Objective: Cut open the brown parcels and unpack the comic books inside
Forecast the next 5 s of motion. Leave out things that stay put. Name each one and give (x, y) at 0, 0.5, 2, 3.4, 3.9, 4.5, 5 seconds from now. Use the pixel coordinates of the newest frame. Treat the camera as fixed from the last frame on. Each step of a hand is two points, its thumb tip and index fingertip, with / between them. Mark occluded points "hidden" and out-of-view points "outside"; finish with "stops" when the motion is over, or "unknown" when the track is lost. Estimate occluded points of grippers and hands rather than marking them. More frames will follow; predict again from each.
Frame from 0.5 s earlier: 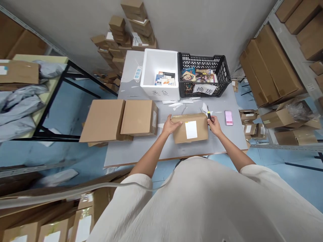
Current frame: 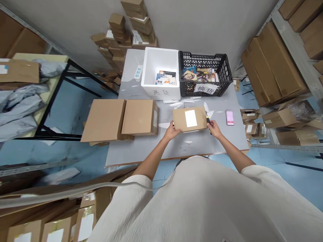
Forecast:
black and yellow utility knife: (208, 120) (211, 118) (193, 119) (190, 118) (192, 118) (194, 117) (203, 117)
left hand: (182, 130)/(174, 120) (181, 130)/(172, 118) (182, 129)/(185, 123) stops
right hand: (207, 123)/(208, 123) (209, 120)/(211, 120) (193, 120)/(192, 121) (192, 118)/(195, 120) (193, 118)/(195, 119) (196, 118)/(198, 119) (203, 118)/(205, 119)

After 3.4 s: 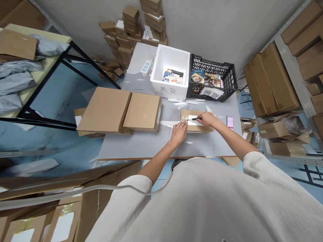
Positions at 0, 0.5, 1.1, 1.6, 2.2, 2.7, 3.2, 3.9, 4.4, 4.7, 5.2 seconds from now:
black and yellow utility knife: (195, 119) (196, 119) (198, 119) (207, 120) (220, 122) (222, 124) (221, 123) (219, 124) (215, 124) stops
left hand: (185, 129)/(189, 124) (185, 129)/(189, 124) (185, 129)/(189, 125) (184, 129)/(189, 124) (184, 130)/(189, 123) (200, 130)/(202, 121) (198, 132)/(200, 123) stops
right hand: (197, 120)/(198, 121) (198, 120)/(199, 121) (200, 120)/(201, 121) (208, 121)/(209, 122) (222, 123)/(222, 125) (226, 126)/(225, 128) (223, 124)/(224, 128) (222, 126)/(220, 127) (217, 124)/(218, 128) stops

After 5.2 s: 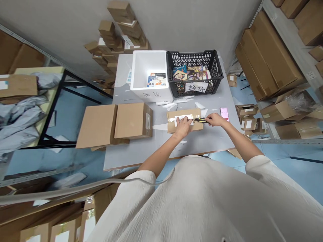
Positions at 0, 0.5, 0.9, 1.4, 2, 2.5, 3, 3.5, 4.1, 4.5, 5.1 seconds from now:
black and yellow utility knife: (202, 120) (207, 118) (207, 119) (205, 119) (206, 120) (209, 120) (210, 120) (210, 121) (209, 123) (208, 123) (212, 118)
left hand: (190, 130)/(192, 122) (190, 130)/(193, 122) (193, 132)/(195, 123) (197, 131)/(198, 123) (197, 131)/(199, 123) (196, 131)/(199, 121) (196, 131)/(198, 123) (196, 126)/(198, 119) (194, 119)/(196, 113) stops
right hand: (207, 120)/(209, 124) (209, 118)/(212, 122) (209, 120)/(212, 122) (207, 120)/(210, 123) (209, 121)/(211, 124) (212, 121)/(214, 124) (212, 120)/(214, 124) (211, 120)/(213, 124) (210, 125)/(209, 122) (209, 126)/(209, 122) (213, 120)/(213, 118)

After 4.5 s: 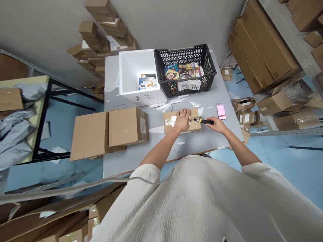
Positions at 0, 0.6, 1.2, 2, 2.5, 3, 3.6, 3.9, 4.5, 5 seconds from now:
small taped cardboard box: (182, 120) (182, 121) (183, 121) (183, 123) (180, 128) (177, 124) (177, 124) (174, 122) stops
black and yellow utility knife: (205, 122) (208, 116) (199, 109) (186, 113) (186, 118) (187, 122) (188, 109) (190, 109) (196, 116) (198, 116)
left hand: (190, 118)/(190, 111) (190, 118)/(190, 111) (185, 125)/(183, 116) (173, 130)/(173, 129) (170, 129)/(167, 121) (170, 123)/(173, 113) (189, 130)/(184, 116) (181, 132)/(185, 117) (185, 128)/(185, 117) (184, 130)/(186, 119)
right hand: (206, 124)/(205, 121) (209, 119)/(210, 116) (198, 113)/(199, 110) (188, 117)/(188, 114) (186, 121)/(188, 120) (186, 126)/(188, 124) (185, 111)/(188, 110) (188, 112)/(191, 112) (196, 115)/(198, 120) (200, 118)/(201, 118)

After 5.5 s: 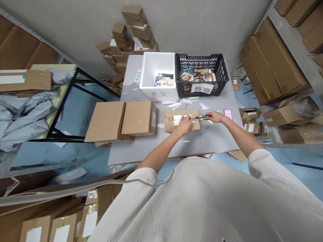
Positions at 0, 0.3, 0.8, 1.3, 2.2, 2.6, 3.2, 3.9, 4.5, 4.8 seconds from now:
small taped cardboard box: (182, 121) (182, 121) (182, 121) (182, 121) (182, 120) (182, 120) (183, 120) (188, 125) (187, 120) (187, 119)
black and yellow utility knife: (203, 118) (204, 118) (203, 119) (207, 117) (205, 119) (209, 116) (197, 117) (203, 111) (204, 117) (210, 118)
left hand: (191, 130)/(195, 120) (191, 130)/(195, 119) (191, 130)/(195, 120) (191, 122)/(193, 112) (190, 117)/(191, 110) (190, 119)/(191, 112) (177, 131)/(171, 116) (181, 123)/(174, 114) (176, 122)/(174, 118) (175, 122)/(173, 118)
right hand: (206, 119)/(205, 119) (206, 118)/(205, 119) (207, 121)/(207, 123) (207, 120)/(209, 121) (207, 123)/(204, 118) (210, 120)/(210, 116) (197, 121)/(199, 118) (202, 114)/(204, 113) (202, 118)/(205, 119) (209, 121)/(210, 121)

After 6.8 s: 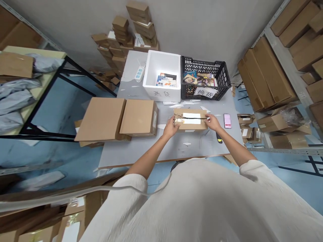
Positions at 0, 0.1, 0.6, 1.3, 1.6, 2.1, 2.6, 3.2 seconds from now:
left hand: (178, 125)/(176, 116) (178, 125)/(177, 118) (178, 126)/(178, 119) (180, 133)/(178, 130) (181, 138)/(189, 126) (182, 136)/(189, 125) (181, 133)/(177, 115) (182, 132)/(181, 112)
right hand: (205, 120)/(204, 116) (205, 117)/(205, 114) (201, 111)/(199, 106) (200, 114)/(198, 109) (197, 117)/(197, 109) (194, 119)/(197, 109) (195, 119)/(197, 109) (213, 116)/(212, 108)

